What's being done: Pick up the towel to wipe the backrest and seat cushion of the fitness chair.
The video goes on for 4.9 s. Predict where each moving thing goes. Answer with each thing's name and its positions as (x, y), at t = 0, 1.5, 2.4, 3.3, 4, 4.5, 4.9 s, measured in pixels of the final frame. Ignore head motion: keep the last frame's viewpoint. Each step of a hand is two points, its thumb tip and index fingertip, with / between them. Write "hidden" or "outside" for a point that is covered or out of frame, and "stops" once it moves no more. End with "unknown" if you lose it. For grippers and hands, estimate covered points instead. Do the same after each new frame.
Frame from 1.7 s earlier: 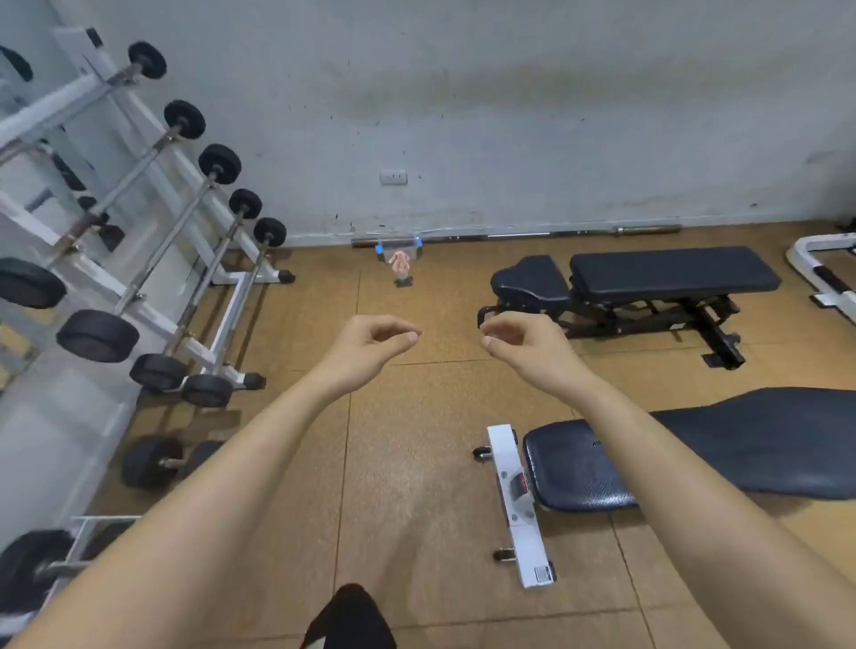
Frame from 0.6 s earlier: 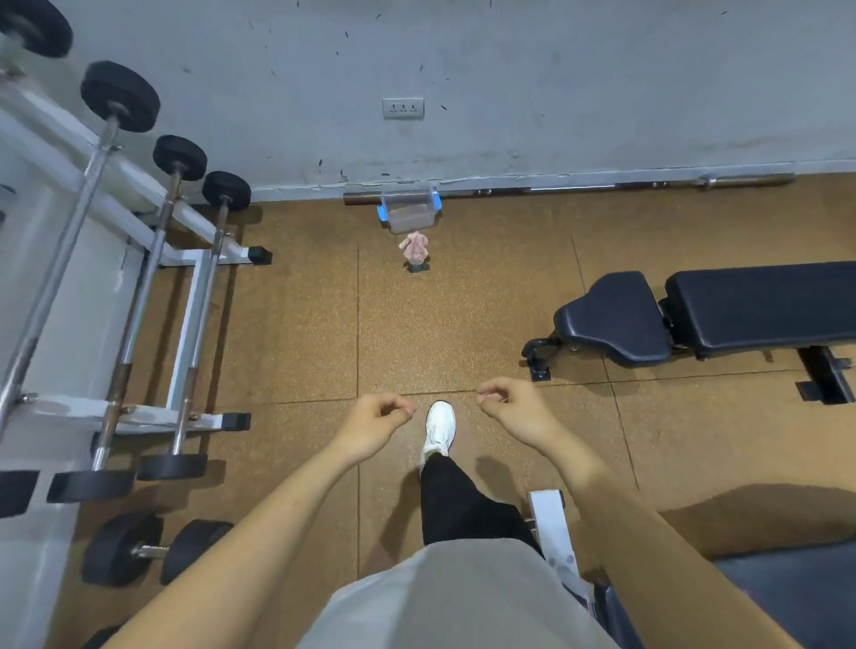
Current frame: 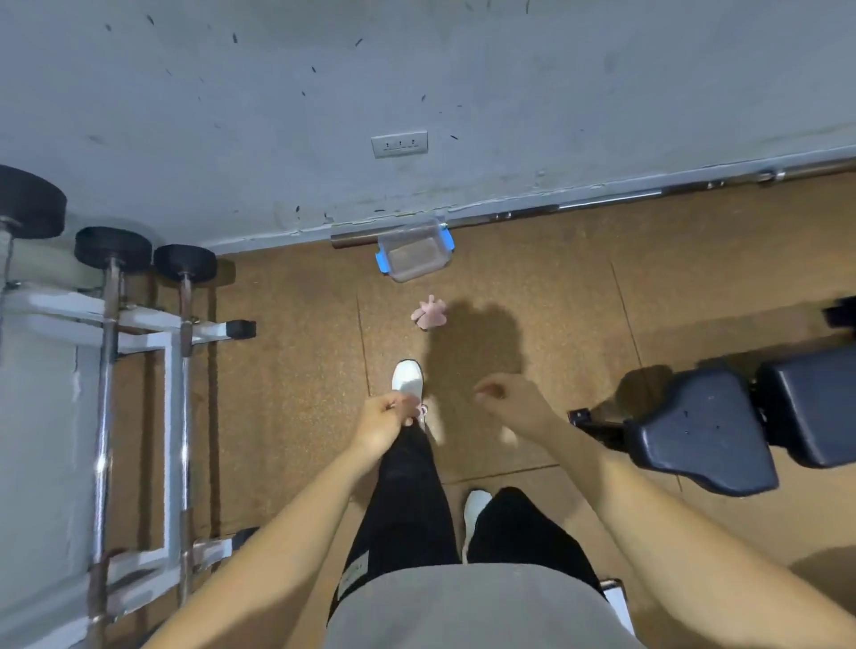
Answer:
pink and white striped towel: (429, 313) (440, 297) (626, 418) (679, 433) (710, 422) (740, 462) (721, 408)
left hand: (410, 409)/(419, 414) (418, 289)/(422, 289) (632, 384)/(647, 386) (698, 378)/(723, 373) (706, 378)/(725, 373) (697, 378)/(722, 373) (698, 366)/(716, 363)
right hand: (479, 398)/(475, 395) (453, 299)/(454, 297) (640, 442)/(661, 429) (677, 413)/(700, 426) (709, 403)/(738, 411) (747, 441)/(773, 460) (716, 378)/(744, 385)

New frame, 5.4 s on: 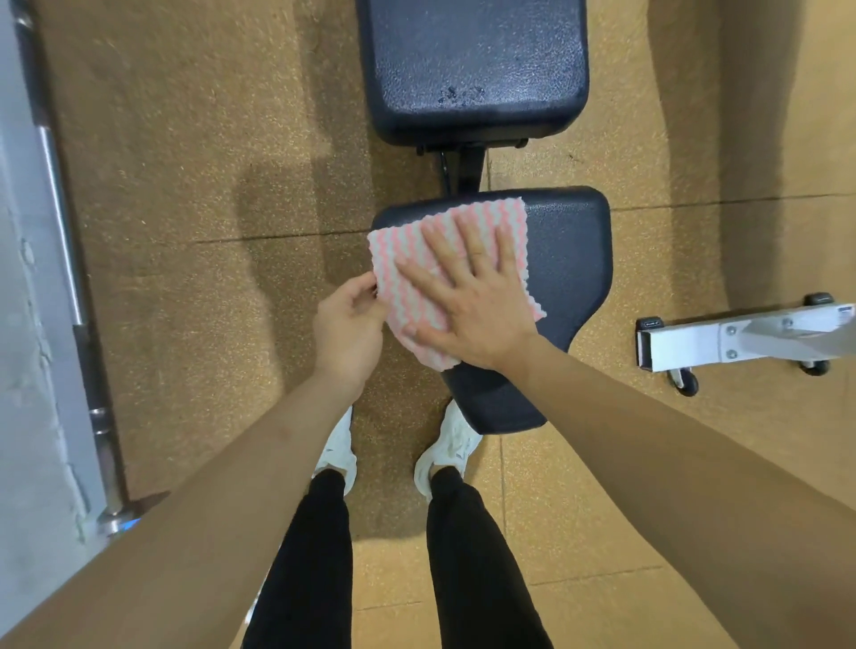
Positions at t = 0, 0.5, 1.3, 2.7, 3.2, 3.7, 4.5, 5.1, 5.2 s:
pink and white striped towel: (452, 278) (466, 231) (571, 268) (492, 405) (462, 360) (389, 213) (414, 28) (420, 62) (411, 47)
left hand: (383, 302)/(386, 268) (412, 299)/(380, 273) (412, 298)/(375, 275) (462, 406)/(447, 414) (437, 345)/(433, 356) (360, 193)/(360, 194) outside (359, 72)/(366, 74) (353, 70)/(343, 67)
right hand: (409, 323)/(407, 254) (434, 232)/(456, 200) (540, 285)/(607, 238) (480, 446)/(510, 433) (433, 405)/(452, 358) (381, 281)/(379, 217) (457, 109)/(472, 70) (389, 113)/(400, 104) (403, 89)/(414, 90)

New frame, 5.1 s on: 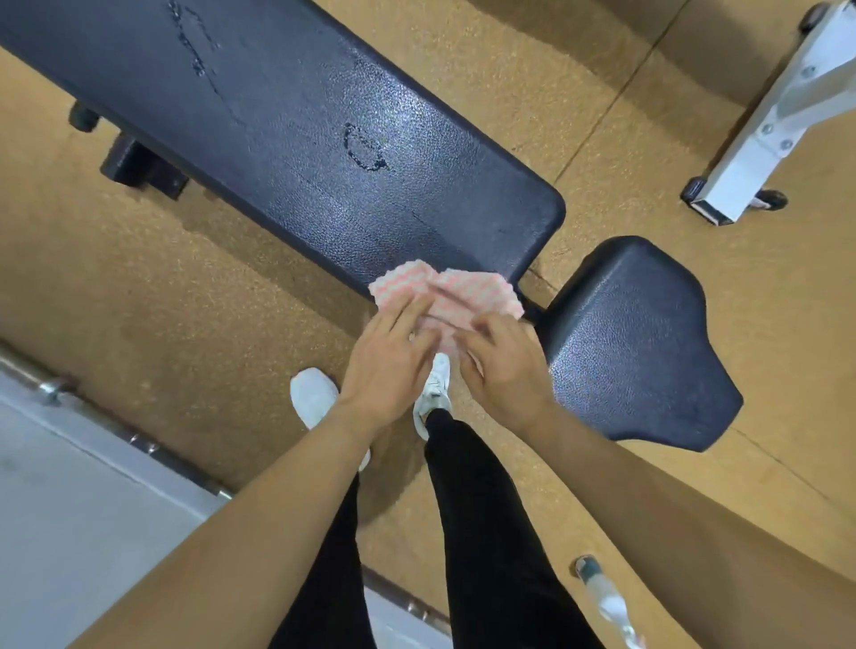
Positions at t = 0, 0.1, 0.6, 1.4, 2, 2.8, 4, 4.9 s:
pink and white striped towel: (448, 300) (439, 302) (450, 287) (491, 187) (388, 235) (331, 165) (238, 82) outside
left hand: (428, 348)/(427, 340) (424, 351)/(413, 353) (431, 317)/(431, 272) (356, 281)/(334, 230) (269, 226)/(237, 177) (232, 214)/(233, 183) (128, 150)/(133, 91) (82, 80)/(59, 45)
right hand: (468, 351)/(465, 336) (467, 336)/(469, 325) (499, 270)/(501, 251) (451, 184)/(480, 132) (348, 286)/(337, 235) (280, 201)/(285, 146) (182, 114)/(194, 53) outside

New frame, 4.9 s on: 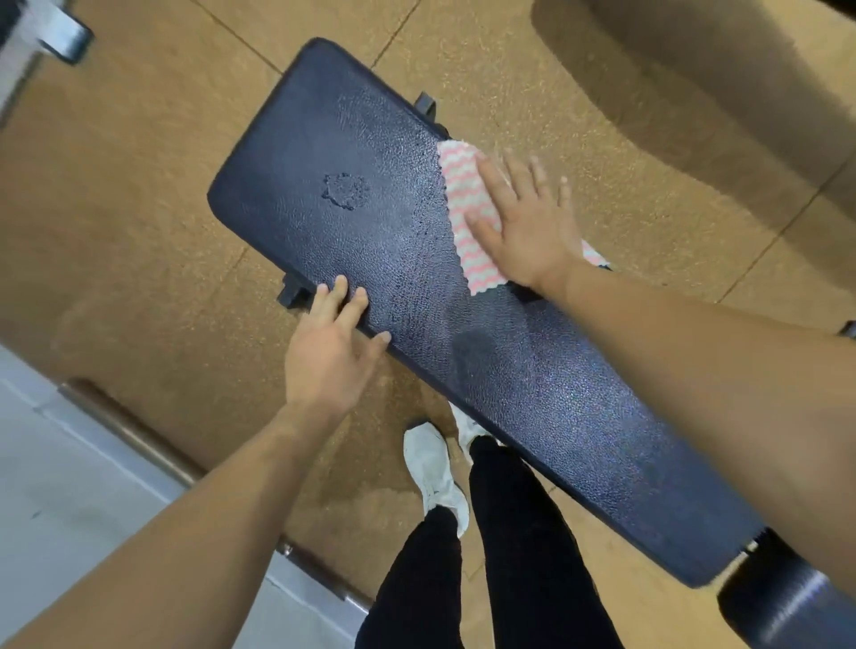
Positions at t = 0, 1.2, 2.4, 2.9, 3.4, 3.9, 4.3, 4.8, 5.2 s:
pink and white striped towel: (502, 221) (449, 199) (352, 143) (318, 130) (271, 188) (289, 113) (334, 95) (407, 136) (470, 189)
left hand: (383, 332)/(358, 290) (340, 273)/(308, 207) (254, 227)/(236, 165) (219, 213)/(208, 175) (173, 216)/(170, 191) (263, 135)/(258, 100) (321, 62)/(329, 27) (404, 107)/(416, 98) (467, 167)/(466, 149)
right hand: (472, 210)/(486, 156) (403, 192)/(419, 136) (301, 146)/(322, 92) (261, 166)/(267, 108) (250, 244)/(213, 185) (256, 104)/(281, 91) (331, 72)/(346, 41) (416, 138)/(423, 131) (493, 193)/(503, 166)

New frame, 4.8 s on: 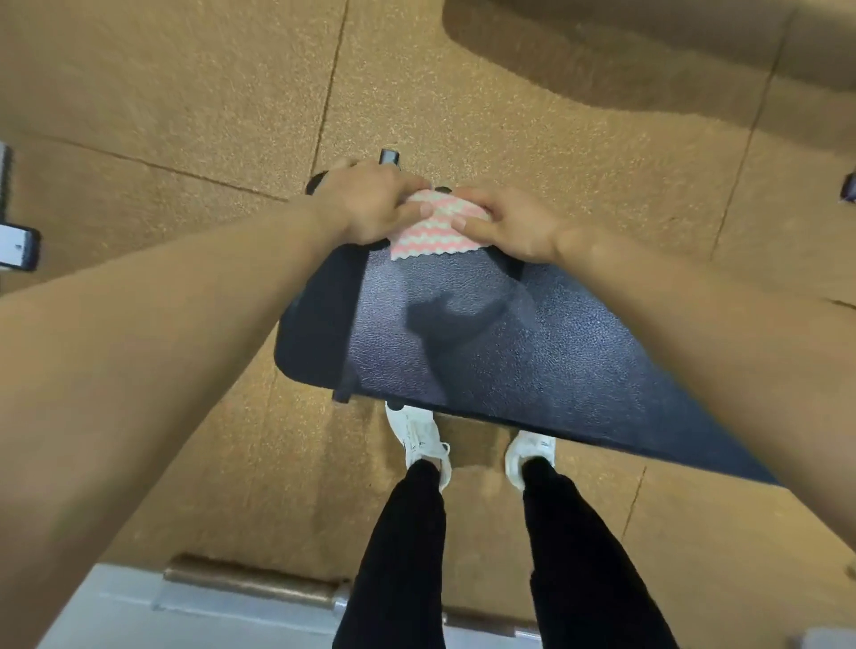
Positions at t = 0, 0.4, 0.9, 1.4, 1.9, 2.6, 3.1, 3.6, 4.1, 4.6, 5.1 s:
pink and white striped towel: (437, 223) (517, 245) (651, 277) (774, 311) outside outside outside outside (827, 486) (680, 470) (641, 459)
left hand: (431, 202)/(427, 183) (511, 230)/(491, 207) (649, 262)/(623, 245) (779, 299)/(745, 272) outside/(851, 300) outside outside (837, 499)/(855, 488) (734, 495)/(742, 501) (644, 484)/(641, 472) (620, 453)/(631, 458)
right hand: (452, 224)/(446, 210) (547, 243)/(537, 211) (698, 267)/(682, 263) (835, 307)/(807, 291) outside outside outside outside/(835, 479) (835, 503)/(832, 506) (723, 477)/(712, 466) (663, 462)/(646, 448)

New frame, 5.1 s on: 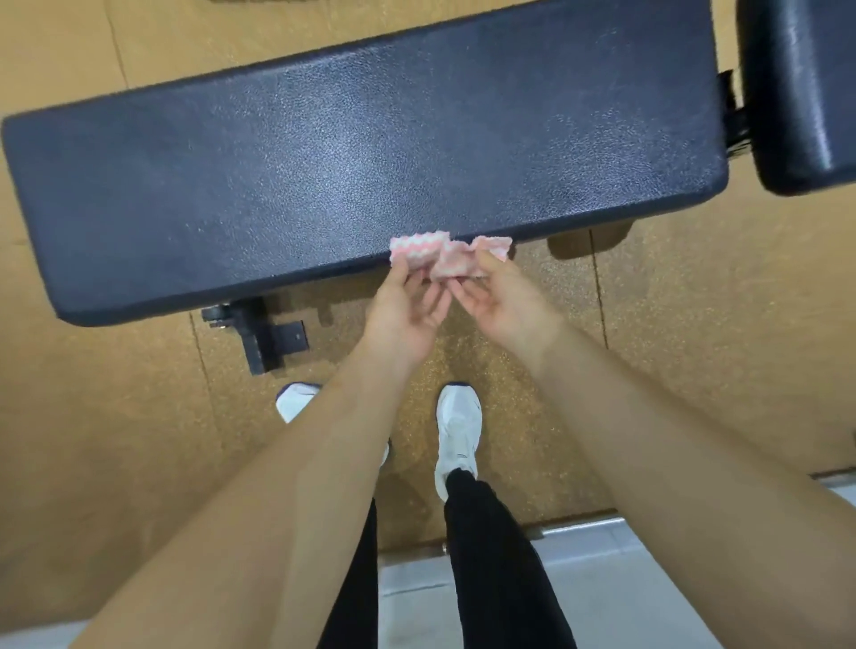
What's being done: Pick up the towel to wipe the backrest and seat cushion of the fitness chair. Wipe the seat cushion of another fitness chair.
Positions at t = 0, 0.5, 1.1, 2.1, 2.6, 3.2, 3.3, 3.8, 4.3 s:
pink and white striped towel: (448, 254) (391, 258) (235, 294) (25, 240) outside outside hidden hidden outside
left hand: (415, 254)/(431, 255) (369, 270)/(374, 267) (220, 303)/(225, 308) (12, 242)/(28, 234) outside outside unknown
right hand: (470, 247)/(463, 247) (394, 260)/(393, 264) (230, 298)/(247, 305) (36, 238)/(42, 258) (1, 116)/outside outside unknown

